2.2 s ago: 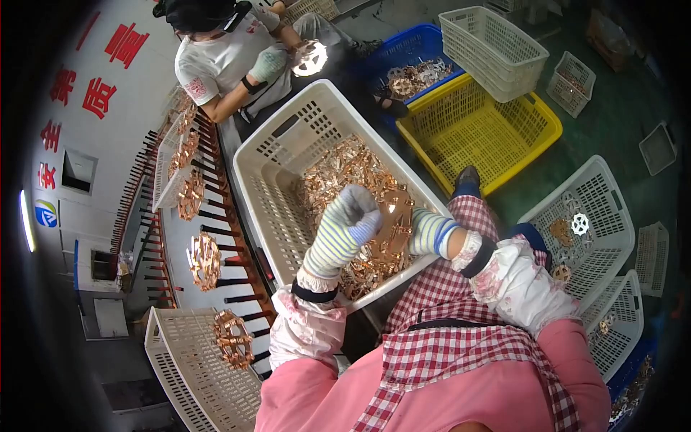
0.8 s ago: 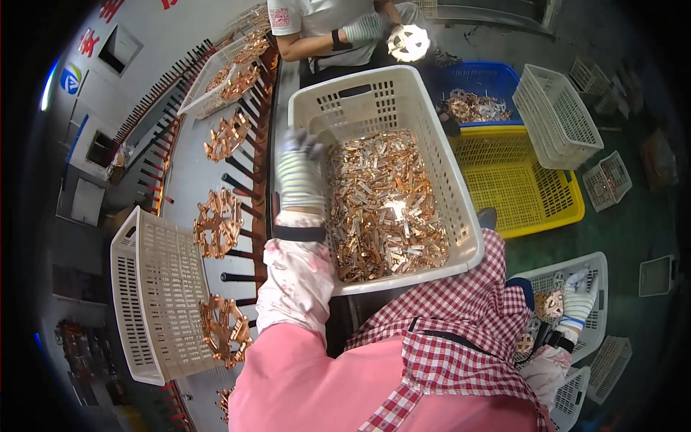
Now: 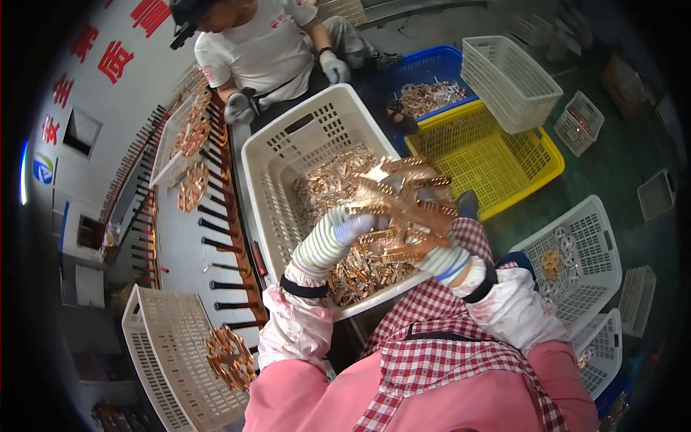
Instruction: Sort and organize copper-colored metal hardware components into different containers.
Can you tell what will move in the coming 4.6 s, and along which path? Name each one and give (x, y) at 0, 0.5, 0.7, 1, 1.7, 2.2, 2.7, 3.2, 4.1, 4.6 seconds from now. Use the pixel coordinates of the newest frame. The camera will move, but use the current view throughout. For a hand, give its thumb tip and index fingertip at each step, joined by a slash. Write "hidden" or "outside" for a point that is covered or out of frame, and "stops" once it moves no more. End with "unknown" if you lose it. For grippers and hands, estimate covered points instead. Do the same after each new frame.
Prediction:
round copper-plated parts frame: (404, 210) (391, 228) (397, 222) (398, 219) (394, 222) (395, 226) (401, 230) (404, 233) (408, 237) (404, 238)
left hand: (366, 216)/(377, 207) (376, 229)/(365, 216) (382, 232)/(364, 228) (382, 223)/(366, 221) (373, 202)/(373, 215) (381, 207)/(370, 223) (354, 192)/(353, 199) (395, 215)/(385, 209) (342, 193)/(344, 201) (396, 207)/(397, 202)
right hand: (416, 230)/(397, 210) (399, 235)/(387, 222) (407, 249)/(401, 234) (405, 244)/(397, 230) (404, 249)/(400, 225) (411, 243)/(406, 225) (421, 253)/(416, 239) (420, 235)/(415, 228) (426, 246)/(418, 234) (434, 255)/(434, 242)

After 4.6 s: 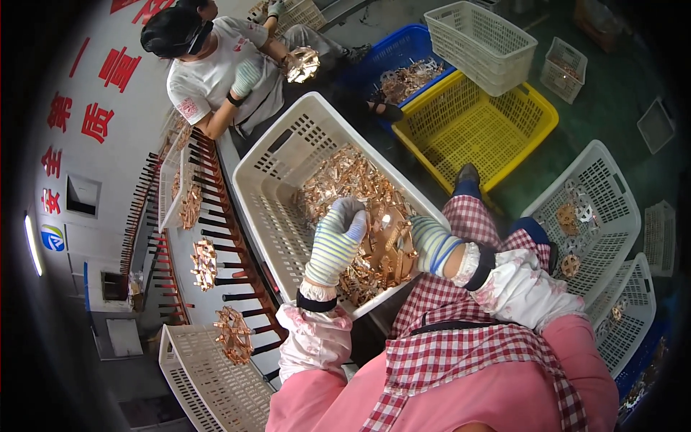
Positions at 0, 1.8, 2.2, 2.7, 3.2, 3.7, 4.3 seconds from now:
left hand: (365, 214)/(366, 210) (377, 215)/(374, 199) (357, 212)/(353, 216) (365, 207)/(361, 205) (364, 210)/(362, 207) (366, 215)/(363, 212) (378, 227)/(380, 208)
right hand: (412, 255)/(410, 242) (409, 256)/(412, 248) (409, 255)/(415, 248) (401, 248)/(390, 228) (401, 260)/(396, 238) (398, 260)/(401, 242) (405, 262)/(409, 250)

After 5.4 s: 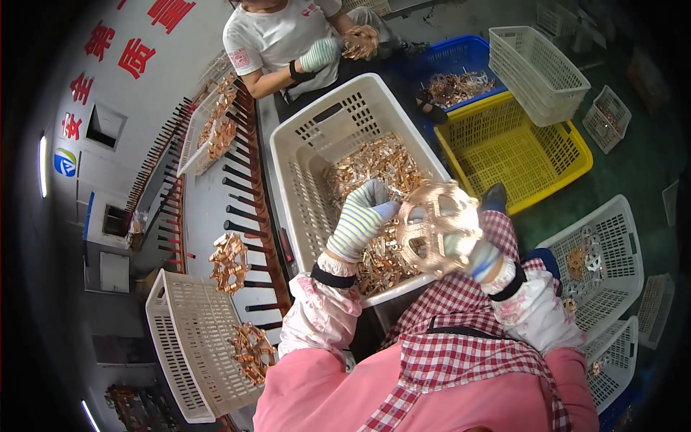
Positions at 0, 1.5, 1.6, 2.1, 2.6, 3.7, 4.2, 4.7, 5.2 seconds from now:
round copper-plated parts frame: hidden (220, 225) (218, 232) (218, 273) (246, 243) (206, 239) (280, 143) (327, 153) (359, 164)
left hand: (394, 201)/(385, 205) (213, 202)/(237, 195) (208, 214)/(228, 199) (296, 197)/(316, 183) (302, 214)/(324, 201) (207, 238)/(211, 222) (293, 166)/(320, 156) (320, 169)/(334, 158) (332, 174)/(350, 166)
right hand: (448, 211)/(426, 209) (522, 244)/(525, 230) (524, 243)/(528, 230) (569, 276)/(574, 271) (512, 267)/(518, 263) (502, 209)/(510, 211) (548, 307)/(553, 314) (449, 245)/(459, 245) (409, 231)/(414, 208)

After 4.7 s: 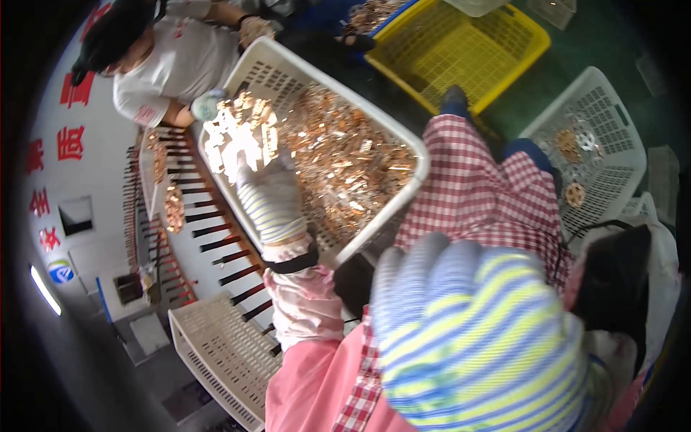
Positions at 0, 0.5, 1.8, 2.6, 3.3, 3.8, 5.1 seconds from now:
round copper-plated parts frame: (241, 136) (275, 131) (344, 171) (351, 181) (354, 175) (362, 147) (360, 180)
left hand: (239, 154)/(251, 137) (252, 154)/(269, 136) (296, 163)/(289, 165) (331, 176)/(330, 159) (323, 148)/(318, 146) (325, 163)/(317, 158) (317, 147)/(314, 144)
right hand: (375, 177)/(396, 171) (355, 172)/(354, 147) (372, 183)/(366, 163) (389, 201)/(377, 166) (369, 178)/(367, 164) (372, 175)/(360, 167) (379, 195)/(368, 174)

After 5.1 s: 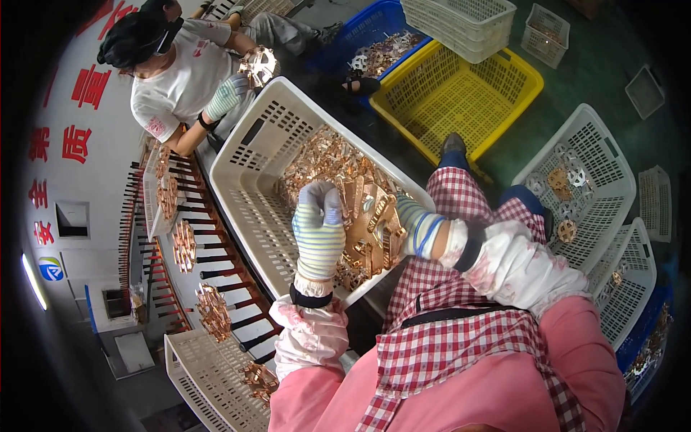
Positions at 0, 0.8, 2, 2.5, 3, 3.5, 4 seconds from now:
left hand: (334, 194)/(331, 190) (346, 197)/(346, 191) (340, 190)/(339, 188) (335, 188)/(334, 190) (342, 189)/(337, 194) (333, 189)/(324, 198) (362, 203)/(358, 188)
right hand: (388, 242)/(378, 221) (392, 238)/(385, 221) (385, 238)/(385, 223) (391, 244)/(393, 232) (386, 240)/(379, 221) (377, 239)/(372, 221) (388, 243)/(386, 235)

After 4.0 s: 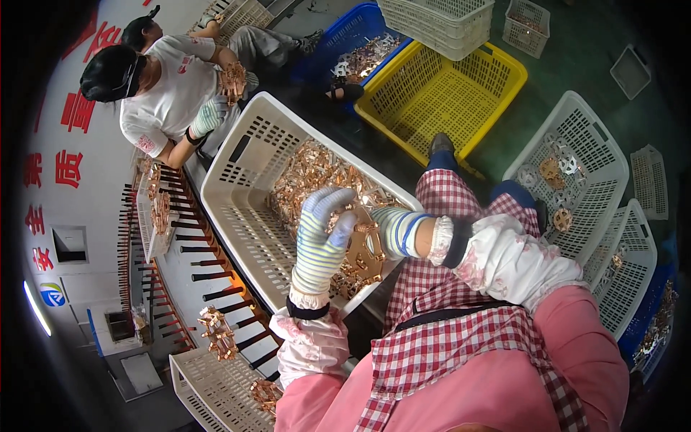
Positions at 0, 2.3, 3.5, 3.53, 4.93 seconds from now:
round copper-plated parts frame: (358, 243) hidden hidden hidden (562, 203)
round copper-plated parts frame: hidden hidden (159, 276) (155, 261) (336, 230)
left hand: (351, 212)/(345, 197) (319, 217)/(320, 212) (174, 274)/(180, 251) (169, 272)/(177, 243) (320, 212)/(317, 197)
right hand: (381, 249)/(379, 241) (563, 118)/(552, 118) (349, 246)/(342, 217) (344, 245)/(334, 206) (350, 240)/(350, 231)

